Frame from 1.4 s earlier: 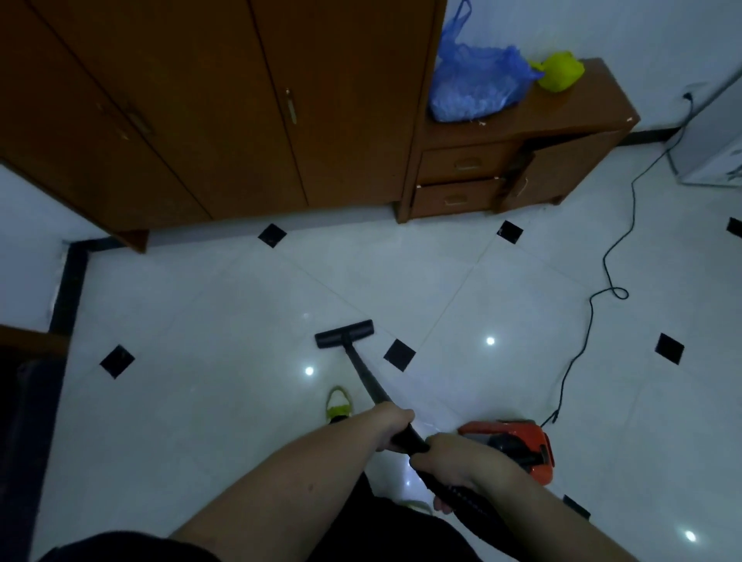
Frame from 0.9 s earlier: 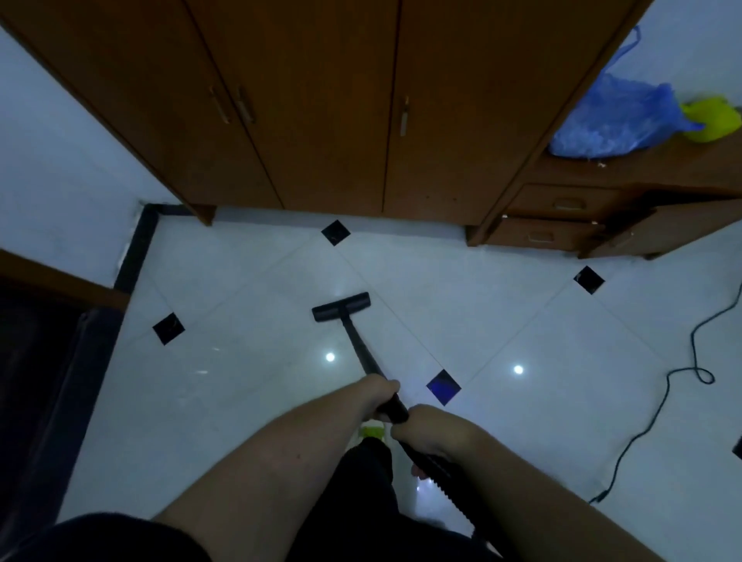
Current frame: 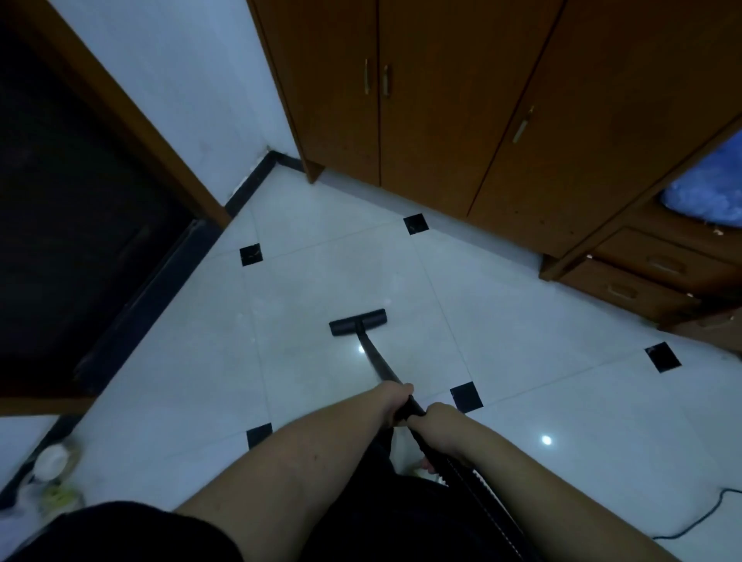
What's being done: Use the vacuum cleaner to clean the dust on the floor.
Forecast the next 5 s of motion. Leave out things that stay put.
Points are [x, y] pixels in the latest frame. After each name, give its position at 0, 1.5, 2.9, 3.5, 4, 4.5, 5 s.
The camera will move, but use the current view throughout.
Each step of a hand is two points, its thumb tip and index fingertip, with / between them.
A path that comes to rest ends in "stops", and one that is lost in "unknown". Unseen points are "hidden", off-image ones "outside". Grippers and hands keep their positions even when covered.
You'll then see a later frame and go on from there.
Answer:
black vacuum wand with floor nozzle: [381, 367] [309, 296] [311, 242] [302, 222] [310, 285] [284, 376] [190, 424]
left hand: [414, 391]/[412, 401] [341, 328]/[336, 335] [335, 271]/[332, 279] [327, 251]/[324, 259] [341, 319]/[338, 326] [328, 396]/[326, 409] [244, 438]/[244, 447]
right hand: [414, 423]/[418, 438] [324, 338]/[323, 351] [320, 279]/[321, 285] [312, 255]/[312, 260] [329, 331]/[332, 340] [308, 428]/[314, 444] [211, 476]/[217, 497]

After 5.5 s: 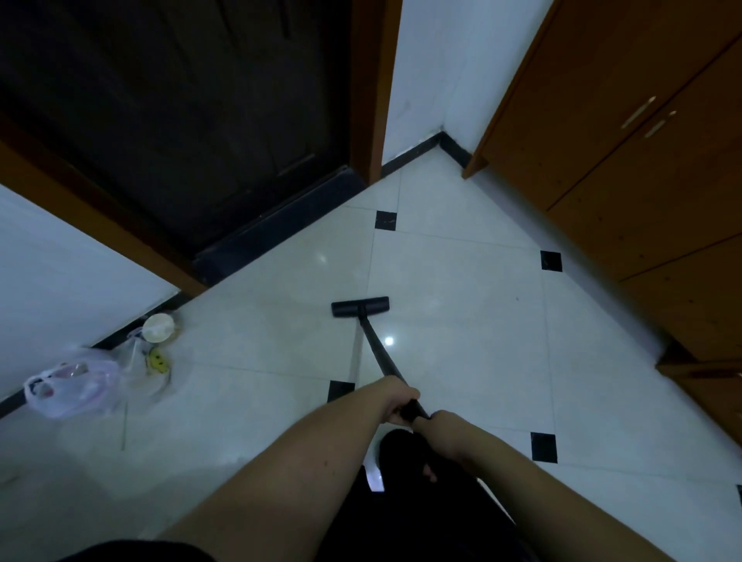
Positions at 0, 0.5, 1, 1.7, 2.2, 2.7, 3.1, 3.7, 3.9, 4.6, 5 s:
black vacuum wand with floor nozzle: [385, 360] [398, 320] [385, 286] [343, 259] [373, 365] [356, 374] [301, 292] [298, 289] [311, 323] [316, 458] [278, 460]
left hand: [417, 396]/[412, 402] [420, 354]/[408, 356] [412, 318]/[403, 325] [372, 293]/[366, 302] [407, 410]/[401, 416] [390, 407]/[386, 416] [329, 324]/[324, 329] [326, 321]/[323, 328] [337, 351]/[335, 356] [365, 475]/[362, 486] [317, 474]/[315, 477]
right hand: [423, 423]/[423, 447] [425, 375]/[429, 392] [415, 332]/[417, 342] [369, 297]/[370, 307] [412, 439]/[415, 453] [392, 441]/[394, 454] [315, 337]/[317, 348] [313, 336]/[317, 347] [330, 371]/[333, 382] [371, 525]/[379, 536] [312, 531]/[322, 554]

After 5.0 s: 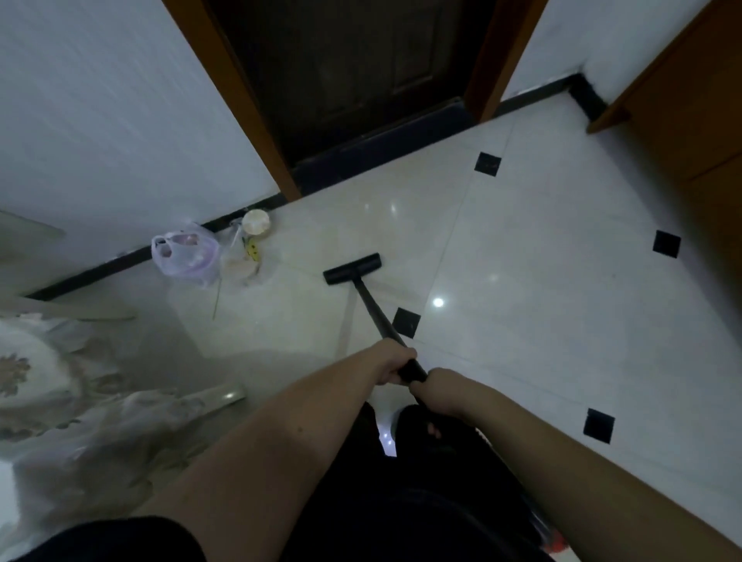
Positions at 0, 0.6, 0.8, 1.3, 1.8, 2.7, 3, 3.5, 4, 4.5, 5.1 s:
black vacuum wand with floor nozzle: [386, 329] [407, 370] [424, 401] [510, 520] [492, 432] [521, 290] [563, 362] [631, 464] [678, 372] [731, 312] [739, 317]
left hand: [413, 354]/[407, 359] [441, 406]/[434, 411] [456, 440]/[449, 445] [541, 561]/outside [513, 480]/[504, 482] [523, 321]/[510, 322] [553, 397]/[539, 392] [613, 488]/[603, 490] [650, 407]/[634, 403] [701, 339]/[679, 337] [699, 350]/[677, 350]
right hand: [419, 386]/[424, 407] [444, 449]/[451, 465] [465, 496]/[475, 509] outside [517, 529]/[521, 553] [537, 339]/[532, 345] [571, 428]/[566, 437] [641, 541]/[621, 538] [680, 425]/[673, 437] [734, 339]/[728, 350] [741, 358]/[740, 364]

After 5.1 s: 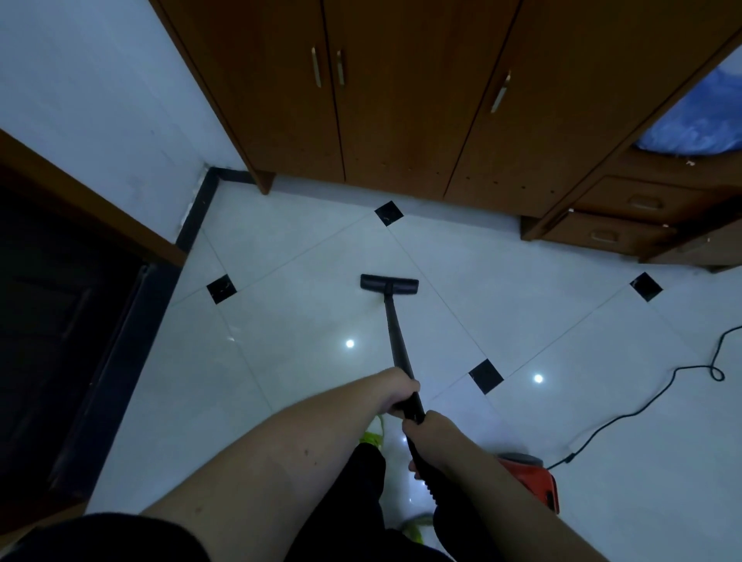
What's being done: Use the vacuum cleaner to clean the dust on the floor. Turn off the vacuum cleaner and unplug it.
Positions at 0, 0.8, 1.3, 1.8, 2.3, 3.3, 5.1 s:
black vacuum wand with floor nozzle: [400, 353] [390, 454] [293, 340] [255, 275] [298, 333] [529, 518] [639, 489]
left hand: [414, 387]/[409, 391] [421, 481]/[422, 491] [322, 365]/[322, 370] [285, 295]/[286, 305] [339, 365]/[335, 371] [502, 518]/[522, 504] [608, 536]/[636, 543]
right hand: [410, 427]/[411, 439] [430, 552]/outside [309, 399]/[309, 411] [261, 309]/[269, 320] [313, 394]/[326, 404] outside outside

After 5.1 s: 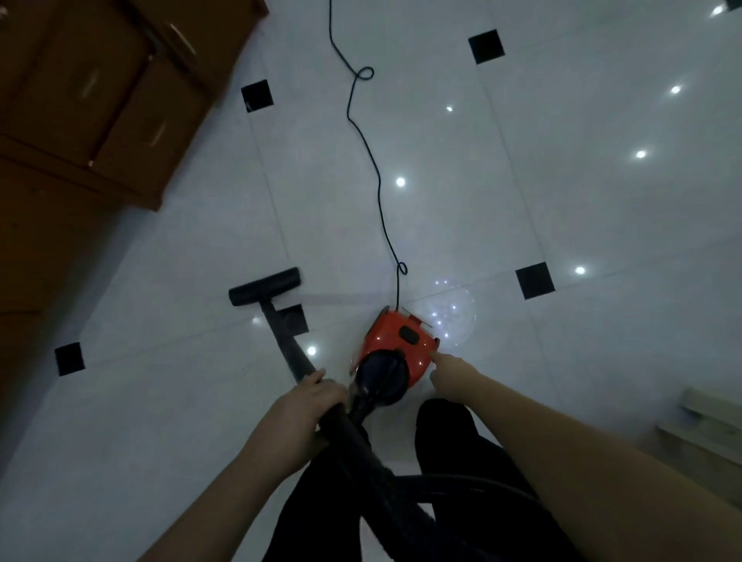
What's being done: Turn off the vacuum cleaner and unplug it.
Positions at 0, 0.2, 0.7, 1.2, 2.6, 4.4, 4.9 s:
black vacuum wand with floor nozzle: [299, 363] [320, 347] [346, 340] [341, 341] [287, 464] [331, 399] [249, 474]
left hand: [331, 435]/[340, 413] [362, 414]/[368, 390] [412, 397]/[418, 374] [402, 387]/[410, 368] [363, 477]/[352, 450] [401, 433]/[391, 409] [337, 469]/[331, 452]
right hand: [435, 368]/[424, 350] [424, 360]/[417, 345] [402, 354]/[406, 327] [401, 355]/[403, 326] [376, 541]/[387, 547] [406, 371]/[405, 368] outside

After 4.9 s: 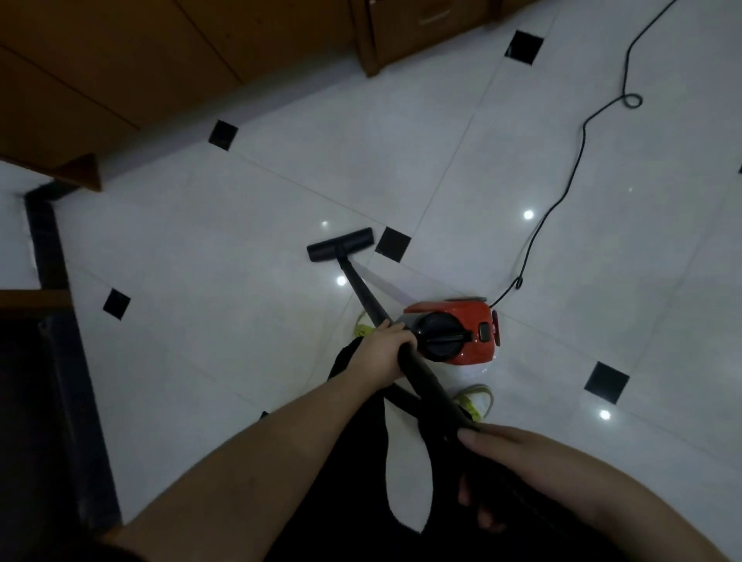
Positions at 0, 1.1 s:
black vacuum wand with floor nozzle: [379, 315] [260, 286]
left hand: [409, 367]/[414, 353] [333, 355]/[357, 330]
right hand: [455, 439]/[446, 455] [297, 391]/[326, 362]

